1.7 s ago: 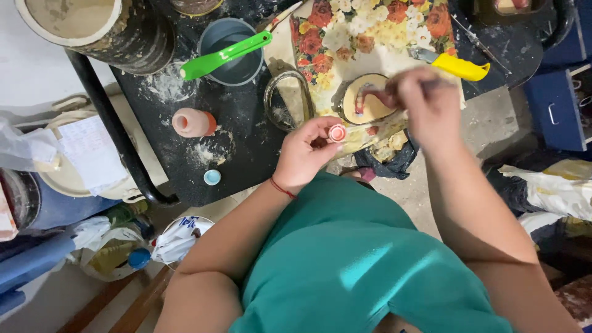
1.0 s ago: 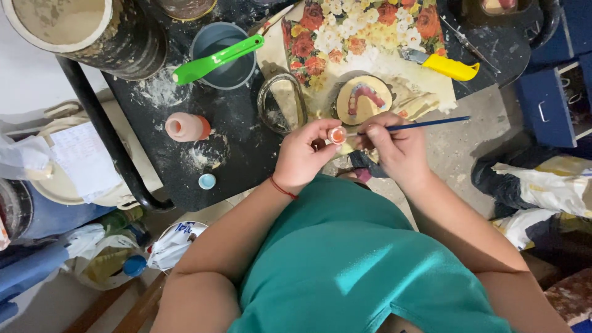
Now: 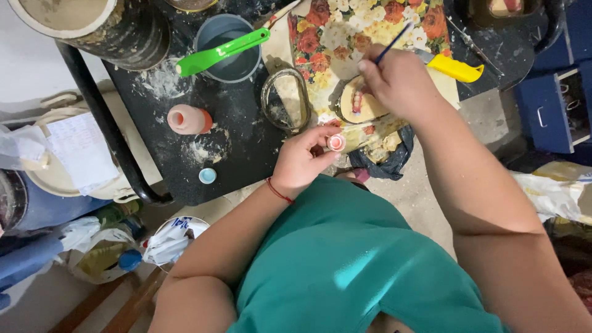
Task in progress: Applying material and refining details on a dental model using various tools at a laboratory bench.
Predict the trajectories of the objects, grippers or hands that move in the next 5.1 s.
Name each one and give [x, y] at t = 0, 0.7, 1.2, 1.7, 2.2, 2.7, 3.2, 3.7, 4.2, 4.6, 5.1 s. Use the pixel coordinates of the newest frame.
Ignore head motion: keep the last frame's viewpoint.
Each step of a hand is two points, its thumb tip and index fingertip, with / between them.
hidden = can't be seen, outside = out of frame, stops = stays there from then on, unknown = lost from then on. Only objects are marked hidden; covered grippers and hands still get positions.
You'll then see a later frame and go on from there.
blue-handled paintbrush: [381, 56] [409, 58] [430, 66] [438, 107] [415, 150] [428, 71] [411, 55] [408, 49] [418, 58] [436, 70] [442, 100]
small white cap with pink contents: [337, 142] [337, 144] [340, 145] [350, 139] [353, 141] [346, 144] [342, 145] [339, 142] [341, 141] [341, 143] [349, 147]
left hand: [337, 155]/[339, 131] [337, 156]/[340, 133] [341, 157]/[342, 135] [352, 151]/[352, 128] [356, 150]/[356, 130] [345, 156]/[349, 136] [342, 156]/[344, 134] [341, 154]/[342, 133] [342, 154]/[343, 132] [343, 155]/[344, 133] [349, 157]/[350, 136]
right hand: [361, 64]/[368, 73] [392, 55]/[389, 70] [405, 66]/[402, 83] [422, 98]/[414, 107] [379, 140]/[371, 146] [412, 68]/[406, 81] [388, 55]/[389, 69] [386, 52]/[384, 65] [400, 58]/[398, 75] [416, 68]/[408, 79] [423, 92]/[413, 96]

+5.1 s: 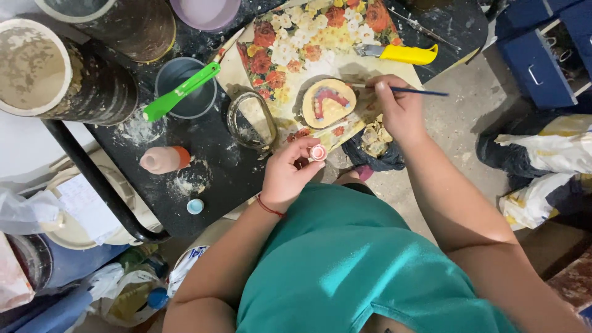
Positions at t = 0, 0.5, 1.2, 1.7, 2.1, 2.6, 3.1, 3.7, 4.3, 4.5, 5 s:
blue-handled paintbrush: [396, 89] [403, 95] [398, 141] [401, 142] [406, 91] [389, 86] [343, 55] [325, 47] [353, 47] [342, 53] [331, 82]
small white cap with pink contents: [317, 153] [321, 156] [319, 153] [321, 152] [319, 155] [321, 157] [313, 156] [307, 159] [305, 160] stops
left hand: [321, 162]/[316, 142] [324, 165]/[319, 145] [324, 162]/[317, 142] [325, 161]/[319, 142] [324, 165]/[318, 145] [324, 165]/[319, 146] [318, 166]/[315, 147] [312, 169]/[307, 148] stops
right hand: [377, 86]/[368, 91] [383, 89]/[373, 96] [364, 133]/[355, 133] [361, 133]/[349, 140] [376, 94]/[372, 99] [365, 85]/[362, 86] [324, 69]/[322, 77] [312, 60]/[324, 66] [338, 60]/[346, 68] [323, 62]/[328, 68] [306, 93]/[310, 92]

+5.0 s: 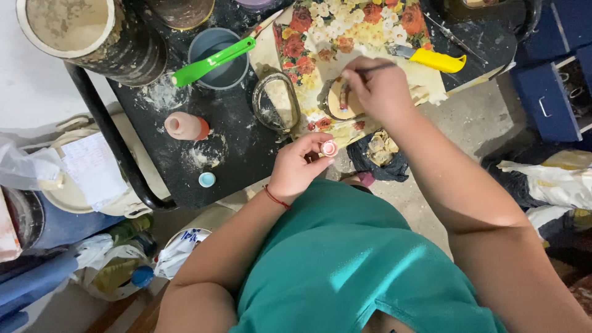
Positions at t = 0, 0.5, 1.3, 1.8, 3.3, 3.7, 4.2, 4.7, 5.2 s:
blue-handled paintbrush: [366, 71] [395, 89] [430, 110] [379, 134] outside outside outside [228, 187] [226, 177]
small white cap with pink contents: [329, 148] [326, 146] [257, 146] stops
metal dental flask ring: [276, 103] [276, 103] [276, 103] [276, 103] outside outside outside outside [138, 266]
left hand: [331, 158]/[332, 138] [328, 158]/[326, 137] [261, 154]/[253, 137] [272, 176]/[258, 151] outside outside outside outside [146, 291]/[117, 260]
right hand: [341, 78]/[344, 79] [371, 98]/[369, 102] [396, 105]/[392, 108] [356, 128]/[346, 119] outside outside outside [219, 191]/[213, 189] [216, 185]/[211, 182]

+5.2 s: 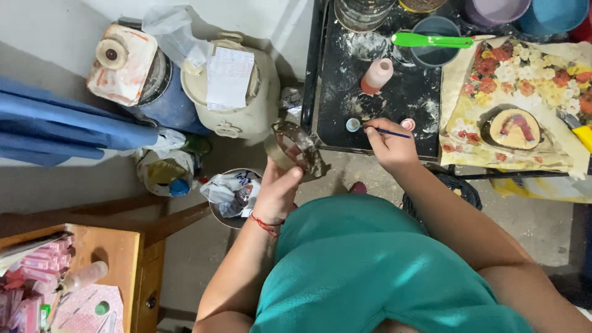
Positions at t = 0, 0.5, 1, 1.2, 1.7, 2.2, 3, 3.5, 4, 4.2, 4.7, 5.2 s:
blue-handled paintbrush: [382, 130] [414, 138] [372, 199] [366, 197] [368, 211] [400, 192] [392, 136] [379, 132] [415, 132] [390, 170] [384, 180] [387, 210]
metal dental flask ring: [295, 151] [309, 152] [310, 161] [310, 166] [309, 172] [308, 173] [320, 170] [316, 168] [318, 170] [327, 174] [326, 177] [322, 177]
left hand: [304, 169]/[287, 136] [331, 189]/[308, 144] [328, 203]/[304, 136] [327, 211]/[301, 136] [329, 219]/[301, 142] [329, 208]/[297, 142] [321, 206]/[311, 149] [318, 201]/[311, 145] [310, 188]/[314, 152] [316, 189]/[325, 154] [323, 199]/[324, 152] [323, 209]/[318, 152]
right hand: [369, 132]/[365, 128] [389, 135]/[378, 132] [344, 186]/[342, 191] [340, 189]/[339, 193] [339, 200]/[333, 203] [368, 179]/[354, 182] [377, 136]/[363, 117] [368, 129]/[363, 130] [403, 126]/[387, 128] [367, 164]/[358, 163] [355, 182]/[353, 184] [362, 201]/[354, 202]

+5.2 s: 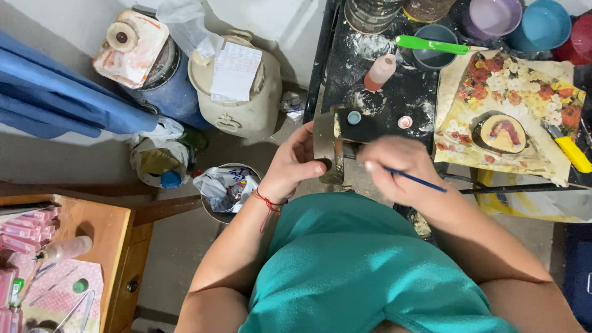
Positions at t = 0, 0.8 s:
blue-handled paintbrush: [392, 171] [387, 189]
right hand: [369, 160]/[360, 165] [362, 174]/[355, 178]

